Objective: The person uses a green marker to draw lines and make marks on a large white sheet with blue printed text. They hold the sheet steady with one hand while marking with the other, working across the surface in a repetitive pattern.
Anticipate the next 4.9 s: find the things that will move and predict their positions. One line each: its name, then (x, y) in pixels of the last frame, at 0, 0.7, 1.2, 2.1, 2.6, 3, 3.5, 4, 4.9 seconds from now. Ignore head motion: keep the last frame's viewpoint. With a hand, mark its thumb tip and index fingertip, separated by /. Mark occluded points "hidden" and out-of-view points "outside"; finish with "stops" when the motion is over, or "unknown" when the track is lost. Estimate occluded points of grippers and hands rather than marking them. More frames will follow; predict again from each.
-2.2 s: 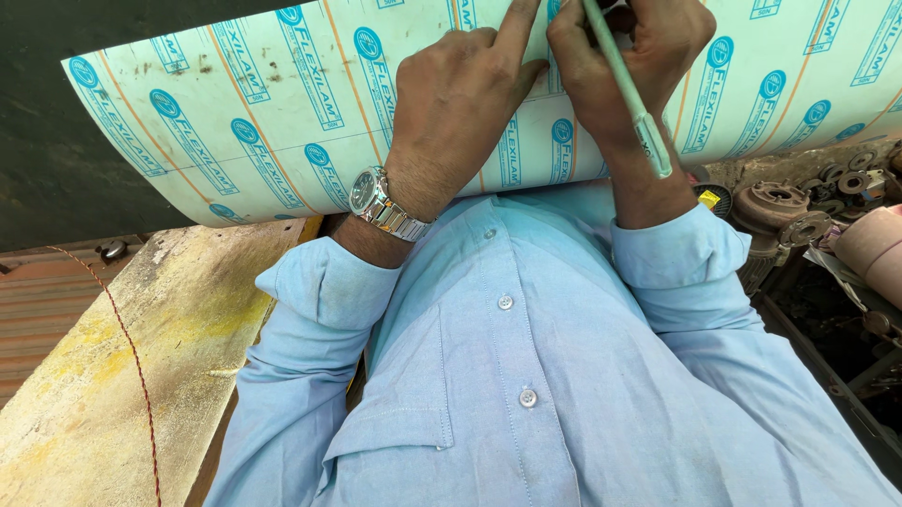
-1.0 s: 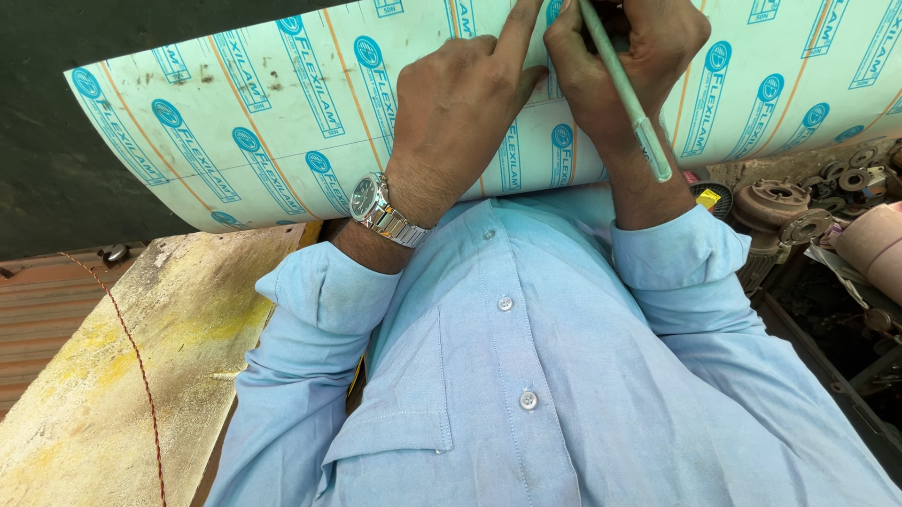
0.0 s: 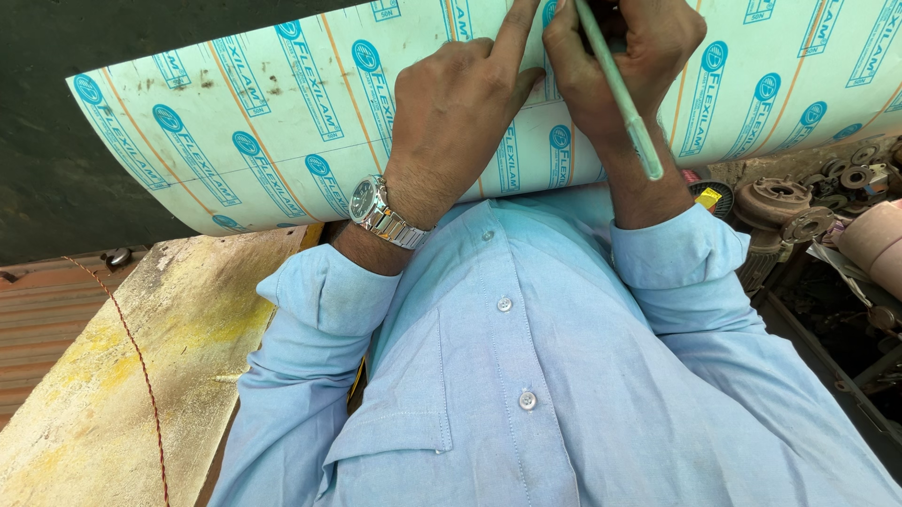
green marker pen: (617, 86) (626, 98) (705, 134) (667, 86) (676, 93) stops
small clear rectangular template: (534, 48) (534, 48) (534, 48) (519, 46) (563, 43) stops
left hand: (539, 74)/outside (541, 77)/outside (542, 79)/outside (528, 80)/outside (567, 74)/outside stops
right hand: outside (571, 12)/(581, 18) (646, 34)/(644, 18) outside (641, 4)/outside stops

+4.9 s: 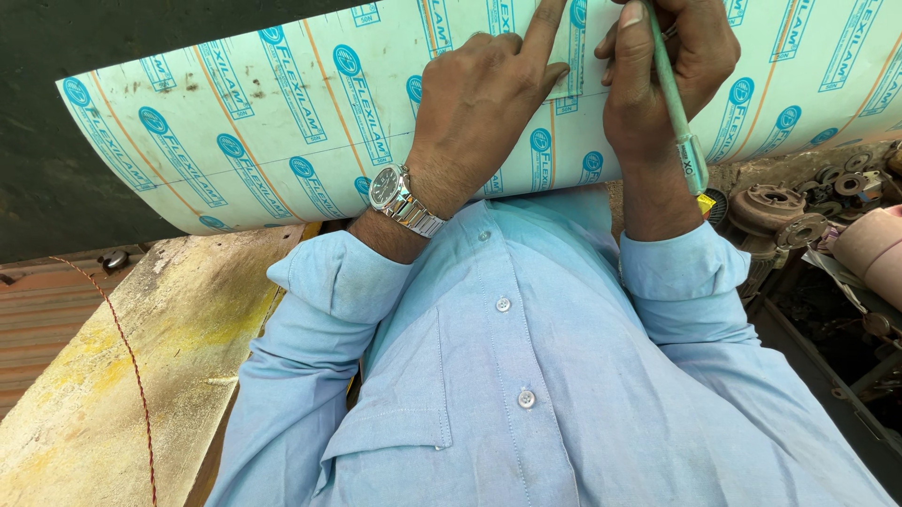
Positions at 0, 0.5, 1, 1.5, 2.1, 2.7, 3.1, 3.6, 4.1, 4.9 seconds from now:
green marker pen: (672, 92) (670, 94) (669, 94) (669, 96) (670, 96) (669, 97) (670, 98) (671, 98) (708, 97) (737, 94)
right hand: (638, 6)/outside (638, 9)/(630, 2) (635, 7)/(627, 4) (637, 9)/(628, 3) (636, 8)/(626, 5) (635, 9)/(625, 6) (634, 7)/(625, 8) (634, 9)/(624, 8) (665, 5)/(646, 9) (695, 6)/(668, 31)

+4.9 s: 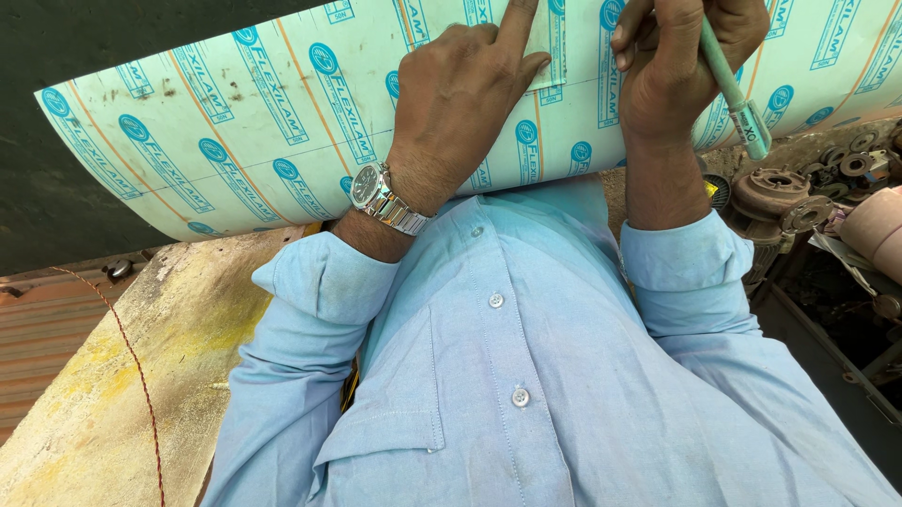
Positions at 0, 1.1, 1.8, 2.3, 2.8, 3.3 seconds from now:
green marker pen: (724, 77) (781, 50) (787, 70) (685, 61) (669, 133) (665, 83)
left hand: (545, 61)/outside (548, 59)/outside (553, 75)/outside stops
right hand: outside/(652, 16) outside outside outside (635, 73)/(614, 75) (623, 2)/outside

